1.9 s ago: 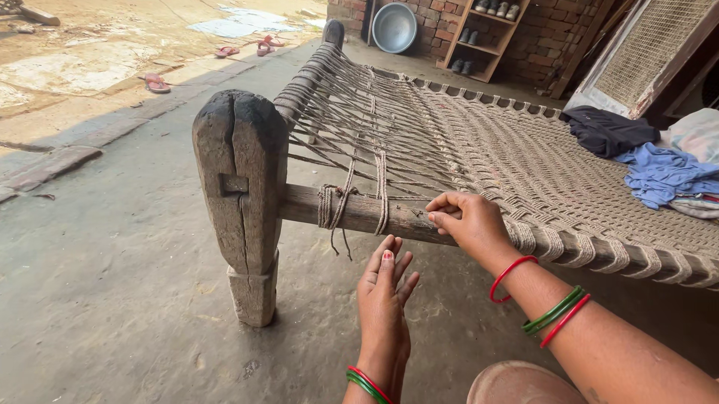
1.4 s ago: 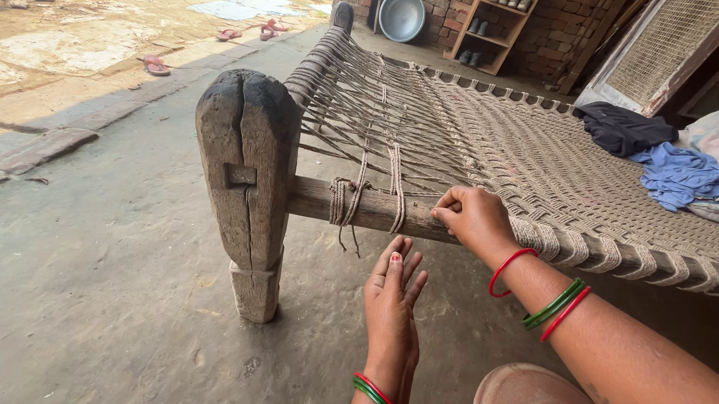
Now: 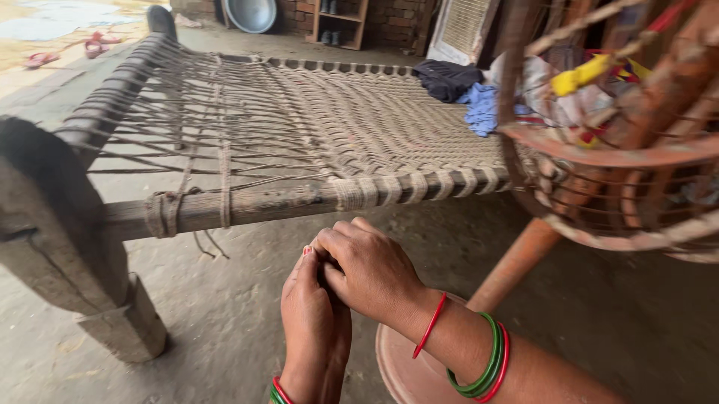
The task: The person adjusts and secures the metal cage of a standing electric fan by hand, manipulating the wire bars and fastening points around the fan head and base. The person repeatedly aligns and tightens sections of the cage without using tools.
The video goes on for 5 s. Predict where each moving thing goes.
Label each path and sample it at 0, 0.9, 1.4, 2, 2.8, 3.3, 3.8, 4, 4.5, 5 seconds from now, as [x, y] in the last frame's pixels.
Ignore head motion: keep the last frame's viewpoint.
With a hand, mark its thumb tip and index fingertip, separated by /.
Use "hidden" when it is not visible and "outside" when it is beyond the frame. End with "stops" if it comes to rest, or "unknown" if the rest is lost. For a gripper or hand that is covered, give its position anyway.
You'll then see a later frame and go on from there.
rusty round wire fan cage: [618, 123] [618, 123] [618, 123] [618, 123] [618, 123] [618, 123] outside outside outside outside
small thin metal tie wire: hidden hidden hidden hidden outside outside outside outside outside [685, 179]
left hand: [307, 251]/[334, 235] outside outside outside outside outside outside outside outside outside
right hand: [324, 263]/[322, 255] outside outside outside outside outside outside outside outside outside

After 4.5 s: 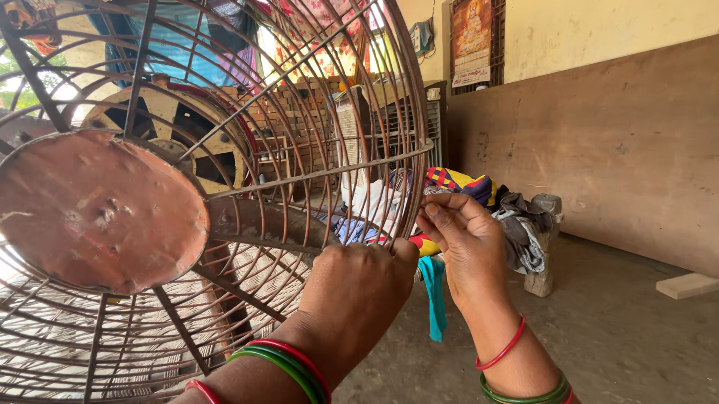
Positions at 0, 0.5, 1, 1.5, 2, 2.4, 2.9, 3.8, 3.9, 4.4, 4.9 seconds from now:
rusty round wire fan cage: [157, 211] [181, 208] [238, 262] [254, 292] [254, 278] [247, 246] [245, 235] [243, 235] [243, 235] [245, 246] [242, 250]
small thin metal tie wire: [424, 203] [399, 278] [332, 350] hidden hidden hidden hidden hidden hidden hidden hidden
left hand: [388, 271]/[385, 266] [334, 389]/[326, 380] [300, 367]/[303, 356] [292, 359]/[283, 357] [297, 353]/[298, 355] [307, 353]/[314, 354] [310, 358]/[312, 353] [309, 358]/[314, 357] [309, 358]/[315, 356] [302, 355]/[309, 352] [299, 353]/[305, 358]
right hand: [433, 207]/[431, 200] [411, 287]/[410, 278] [343, 357]/[341, 347] [325, 354]/[324, 345] [322, 353]/[324, 344] [333, 350]/[333, 340] [333, 357]/[335, 334] [337, 356]/[337, 332] [340, 353]/[339, 332] [331, 354]/[328, 333] [324, 350]/[322, 332]

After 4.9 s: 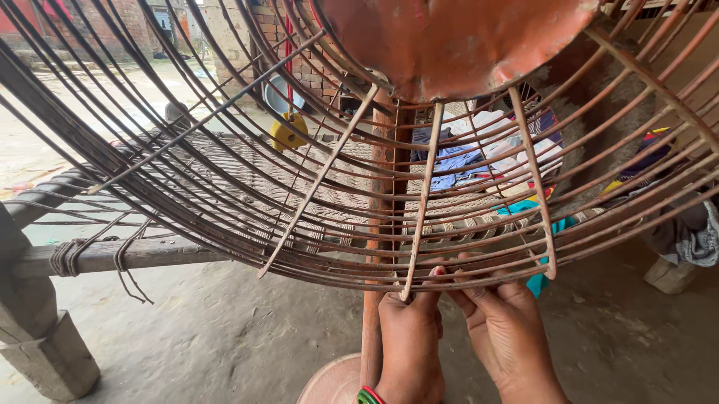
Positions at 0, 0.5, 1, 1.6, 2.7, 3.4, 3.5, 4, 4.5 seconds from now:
rusty round wire fan cage: [416, 107] [411, 103] [413, 102] [401, 104] [399, 138] [370, 210] [371, 214] [372, 205] [373, 197]
left hand: [437, 270]/[441, 279] [438, 270]/[439, 280] [440, 275]/[442, 278] [436, 268]/[439, 283] [437, 271]/[445, 282] [421, 257]/[422, 253] [423, 256]/[423, 253] [424, 257]/[424, 251] [423, 269]/[427, 261]
right hand: [468, 278]/[466, 256] [476, 278]/[470, 256] [474, 279]/[470, 259] [467, 280]/[460, 265] [464, 276]/[461, 256] [443, 303]/[435, 292] [432, 301]/[426, 289] [447, 285]/[441, 281] [464, 271]/[459, 257]

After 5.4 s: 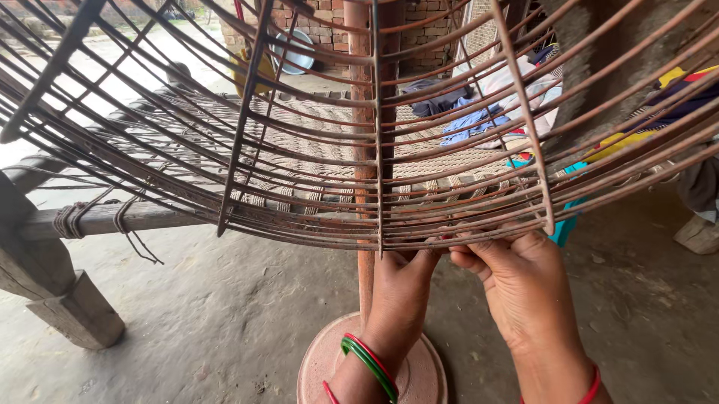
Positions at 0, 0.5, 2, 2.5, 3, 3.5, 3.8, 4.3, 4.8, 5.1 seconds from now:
rusty round wire fan cage: [371, 107] [361, 107] [367, 117] [371, 119] [367, 123] [366, 126] [360, 132] [363, 133] [358, 137] [357, 141]
left hand: [438, 239]/[439, 223] [439, 241]/[434, 225] [440, 243]/[434, 241] [440, 242]/[433, 239] [437, 237]/[429, 226] [438, 238]/[430, 224] [434, 238]/[423, 222] [435, 236]/[426, 220] [428, 238]/[431, 231] [426, 237]/[429, 228]
right hand: [476, 230]/[472, 214] [462, 214]/[452, 204] [474, 204]/[451, 208] [489, 201]/[449, 210] [464, 214]/[442, 210] [480, 202]/[439, 193] [469, 197]/[431, 194] [451, 205]/[431, 203] [466, 236]/[447, 216] [456, 233]/[438, 223]

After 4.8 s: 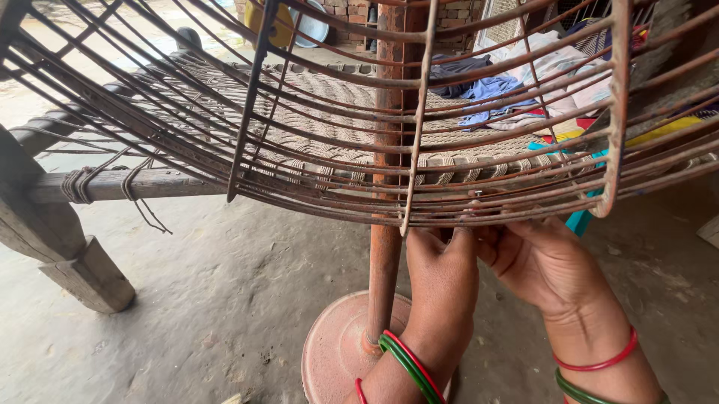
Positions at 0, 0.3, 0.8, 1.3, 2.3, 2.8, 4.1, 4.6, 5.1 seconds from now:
rusty round wire fan cage: [404, 95] [403, 99] [401, 103] [398, 103] [399, 69] [413, 74] [410, 79] [408, 66] [413, 72]
right hand: [516, 212]/[494, 190] [505, 209]/[484, 197] [498, 210]/[492, 197] [498, 205]/[497, 192] [502, 208]/[489, 196] [513, 195]/[490, 171] [504, 201]/[483, 190] [496, 206]/[477, 187] [532, 186]/[493, 173]

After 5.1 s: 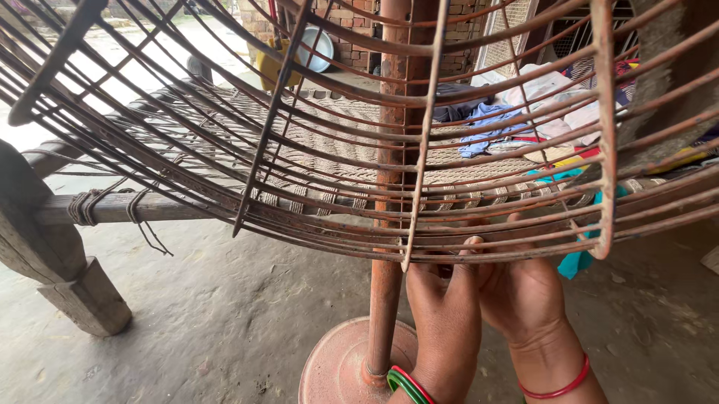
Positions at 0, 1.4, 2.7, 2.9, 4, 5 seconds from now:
left hand: [473, 246]/[465, 234] [466, 241]/[459, 239] [466, 244]/[465, 251] [467, 241]/[453, 232] [469, 234]/[471, 242] [474, 242]/[471, 243]
right hand: [522, 220]/[484, 207] [551, 224]/[488, 234] [548, 223]/[490, 223] [560, 218]/[503, 218] [507, 223]/[479, 226] [501, 241]/[496, 239]

